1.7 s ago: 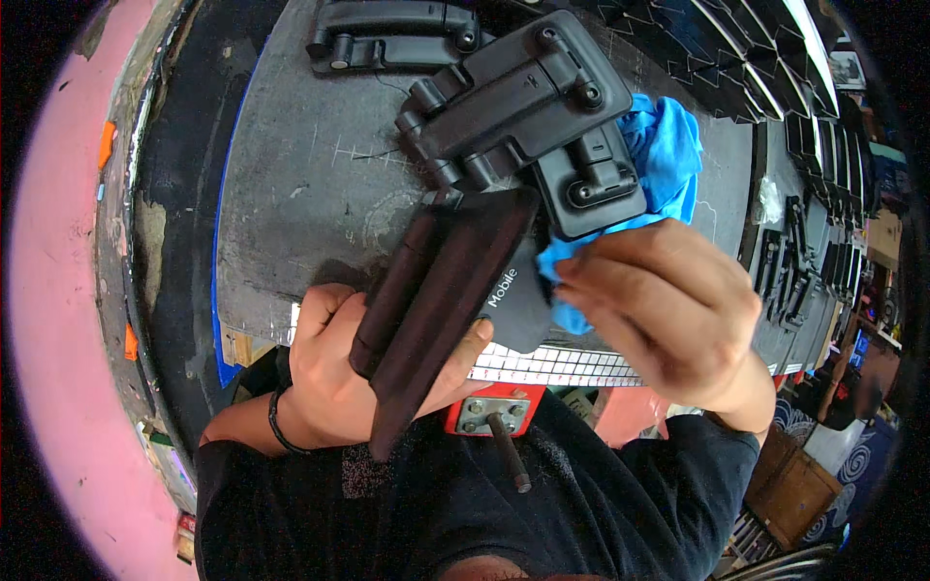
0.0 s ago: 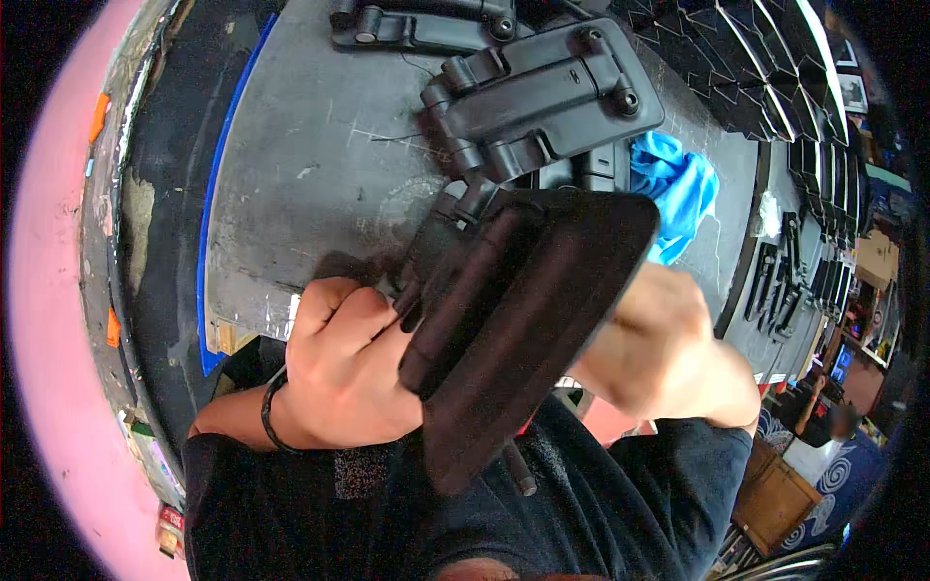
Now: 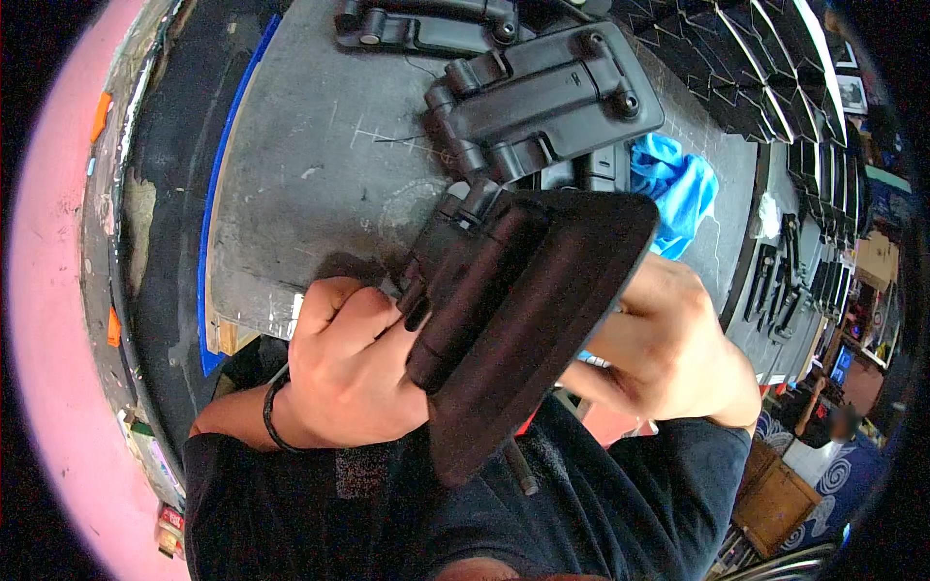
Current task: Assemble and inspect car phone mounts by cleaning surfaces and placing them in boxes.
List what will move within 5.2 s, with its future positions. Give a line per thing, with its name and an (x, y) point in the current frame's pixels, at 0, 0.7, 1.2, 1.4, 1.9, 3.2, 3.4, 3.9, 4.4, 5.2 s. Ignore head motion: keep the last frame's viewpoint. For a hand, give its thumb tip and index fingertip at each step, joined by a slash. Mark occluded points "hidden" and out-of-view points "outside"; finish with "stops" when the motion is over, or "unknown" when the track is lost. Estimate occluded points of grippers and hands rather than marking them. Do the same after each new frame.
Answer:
black folding phone stand: (501, 308) (502, 294) (471, 277) (475, 283) (481, 282) (481, 275) (456, 277) (447, 265) (486, 254) (482, 267)
blue cleaning cloth: (671, 199) (675, 206) (660, 208) (668, 213) (664, 202) (649, 211) (631, 221) (642, 214) (653, 209) (653, 209)
left hand: (443, 385)/(456, 330) (435, 381)/(446, 333) (451, 380)/(451, 328) (444, 377)/(446, 327) (447, 379)/(447, 328) (453, 375)/(454, 323) (454, 377)/(458, 323) (459, 372)/(459, 321) (462, 408)/(445, 390) (440, 333)/(470, 277)
right hand: (549, 362)/(532, 312) (546, 360)/(524, 313) (540, 325)/(527, 304) (544, 306)/(531, 288) (562, 308)/(542, 268) (552, 305)/(538, 272) (538, 323)/(519, 299) (542, 310)/(524, 285) (658, 287)/(645, 266) (825, 140)/(828, 135)

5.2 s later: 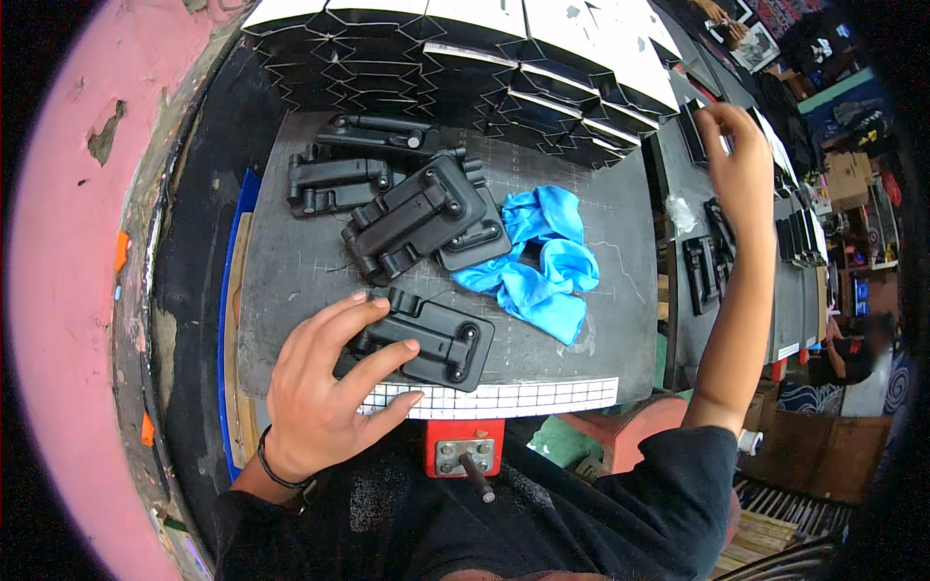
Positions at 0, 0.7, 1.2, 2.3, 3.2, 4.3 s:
black folding phone stand: (421, 340) (425, 334) (442, 353) (442, 353) (442, 353) (430, 334)
white and black product box: (696, 134) (711, 121) (487, 254) (440, 256) (438, 263) (385, 177)
left hand: (408, 395)/(411, 346) (414, 394)/(408, 352) (448, 318)/(503, 141) (418, 285)/(453, 164) (435, 281)/(519, 237) (370, 207)/(398, 91)
right hand: (703, 119)/(707, 112) (708, 139)/(726, 119) (536, 302)/(567, 160) (544, 262)/(549, 165) (562, 266)/(524, 233) (447, 374)/(429, 288)

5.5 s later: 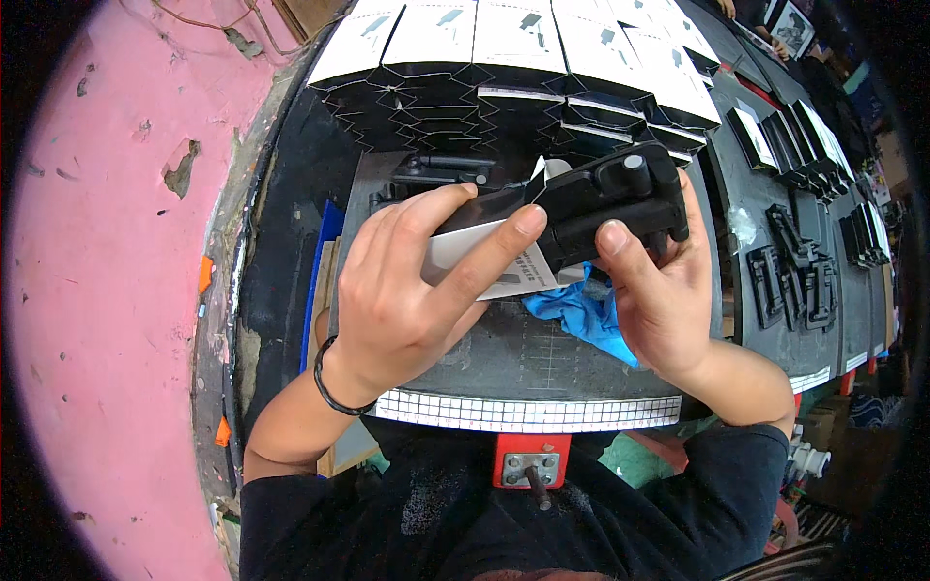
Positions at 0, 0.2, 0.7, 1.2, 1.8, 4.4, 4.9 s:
black folding phone stand: (603, 208) (591, 204) (558, 230) (528, 253) hidden hidden hidden
white and black product box: (482, 250) (493, 257) (495, 245) (494, 262) (495, 272) (690, 175) (691, 177)
left hand: (474, 280)/(530, 209) (491, 278)/(540, 207) (471, 273)/(493, 174) (489, 296)/(508, 202) (488, 297)/(513, 213) unknown
right hand: (593, 230)/(625, 182) (579, 238)/(625, 170) (546, 278)/(528, 206) (547, 293)/(558, 192) (560, 303)/(547, 229) (677, 195)/(687, 156) (678, 200)/(691, 164)

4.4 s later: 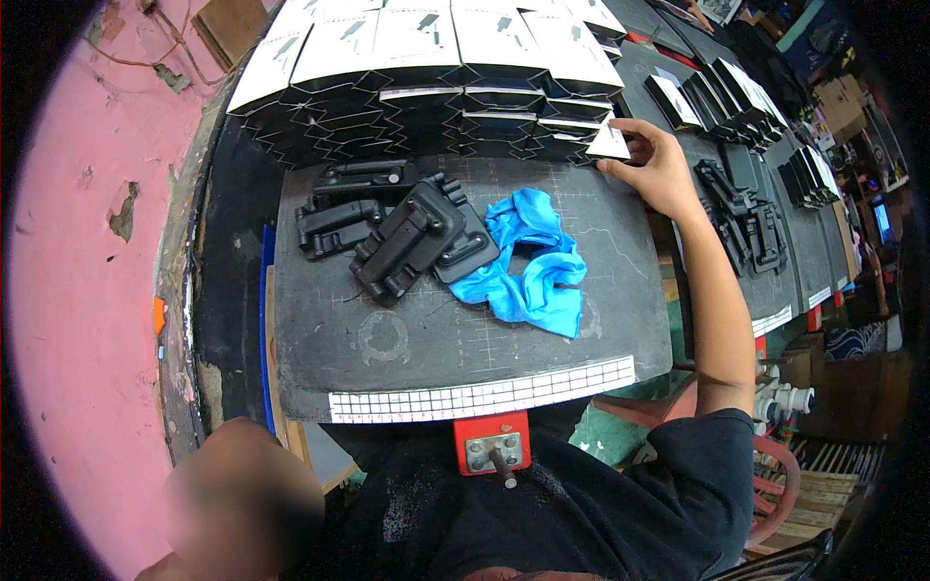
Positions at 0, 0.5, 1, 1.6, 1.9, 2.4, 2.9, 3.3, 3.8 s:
black folding phone stand: (408, 241) (408, 241) (408, 241) (418, 229) (423, 231) (406, 249) (459, 275) (429, 324) (433, 330)
blue cleaning cloth: (529, 266) (529, 266) (529, 266) (536, 255) (553, 199) (554, 195) (583, 195) stops
right hand: (595, 164)/(602, 125) (597, 169)/(607, 132) (618, 131)/(625, 99) (562, 270)/(548, 245) (605, 226)/(583, 199) (559, 238)/(543, 187) (491, 340)/(490, 218) (489, 363)/(492, 315) (479, 367)/(479, 333)

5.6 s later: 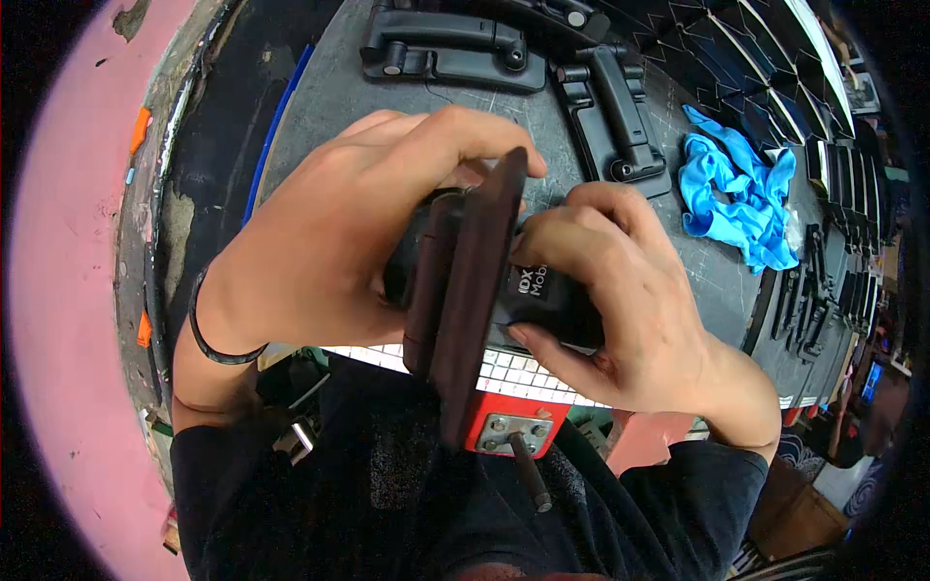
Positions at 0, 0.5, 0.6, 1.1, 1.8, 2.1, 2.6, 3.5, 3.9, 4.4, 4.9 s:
black folding phone stand: (487, 279) (492, 275) (489, 270) (514, 252) (523, 259) (498, 273) (509, 280) (479, 294) (480, 281) (486, 268) (483, 280)
left hand: (454, 301)/(514, 160) (463, 317)/(513, 160) (460, 315)/(521, 161) (457, 310)/(510, 200) (454, 314)/(503, 205) (472, 328)/(528, 159) (452, 308)/(522, 179) (477, 312)/(511, 186) (461, 306)/(515, 179) (462, 306)/(522, 176) (443, 296)/(503, 208)
right hand: (530, 325)/(522, 246) (531, 333)/(549, 235) (535, 303)/(549, 241) (563, 268)/(536, 223) (548, 278)/(557, 256) (550, 279)/(550, 243) (558, 293)/(560, 273) (554, 321)/(550, 298) (544, 269)/(546, 248) (535, 254)/(537, 239) (586, 311)/(561, 274)

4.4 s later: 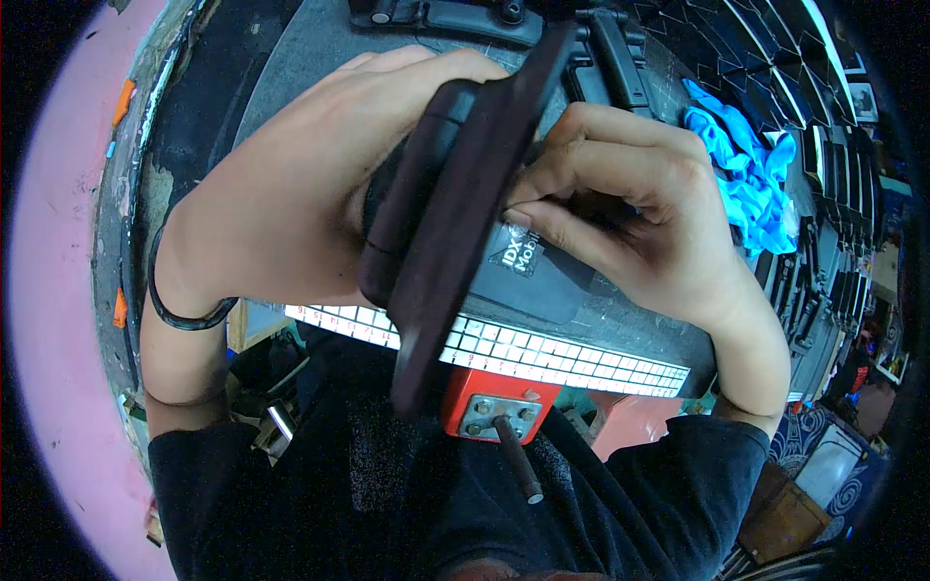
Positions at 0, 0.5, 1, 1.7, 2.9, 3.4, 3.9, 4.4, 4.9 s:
black folding phone stand: (472, 225) (469, 241) (477, 242) (525, 225) (468, 201) (448, 200) (486, 213) (479, 220) (445, 248)
blue cleaning cloth: (741, 167) (741, 167) (741, 167) (741, 167) (741, 167) (741, 167) (741, 167) (717, 215) (648, 216)
left hand: (445, 270)/(516, 125) (425, 259)/(493, 162) (440, 276)/(501, 131) (444, 279)/(495, 170) (437, 263)/(518, 126) (418, 267)/(500, 126) (439, 272)/(521, 136) (444, 282)/(498, 138) (426, 274)/(494, 154)
right hand: (525, 216)/(528, 200) (579, 282)/(553, 238) (563, 247)/(571, 226) (583, 249)/(592, 220) (561, 208)/(576, 203) (560, 234)/(585, 243) (764, 175)/(760, 133) (723, 238)/(715, 203) (575, 306)/(558, 250)

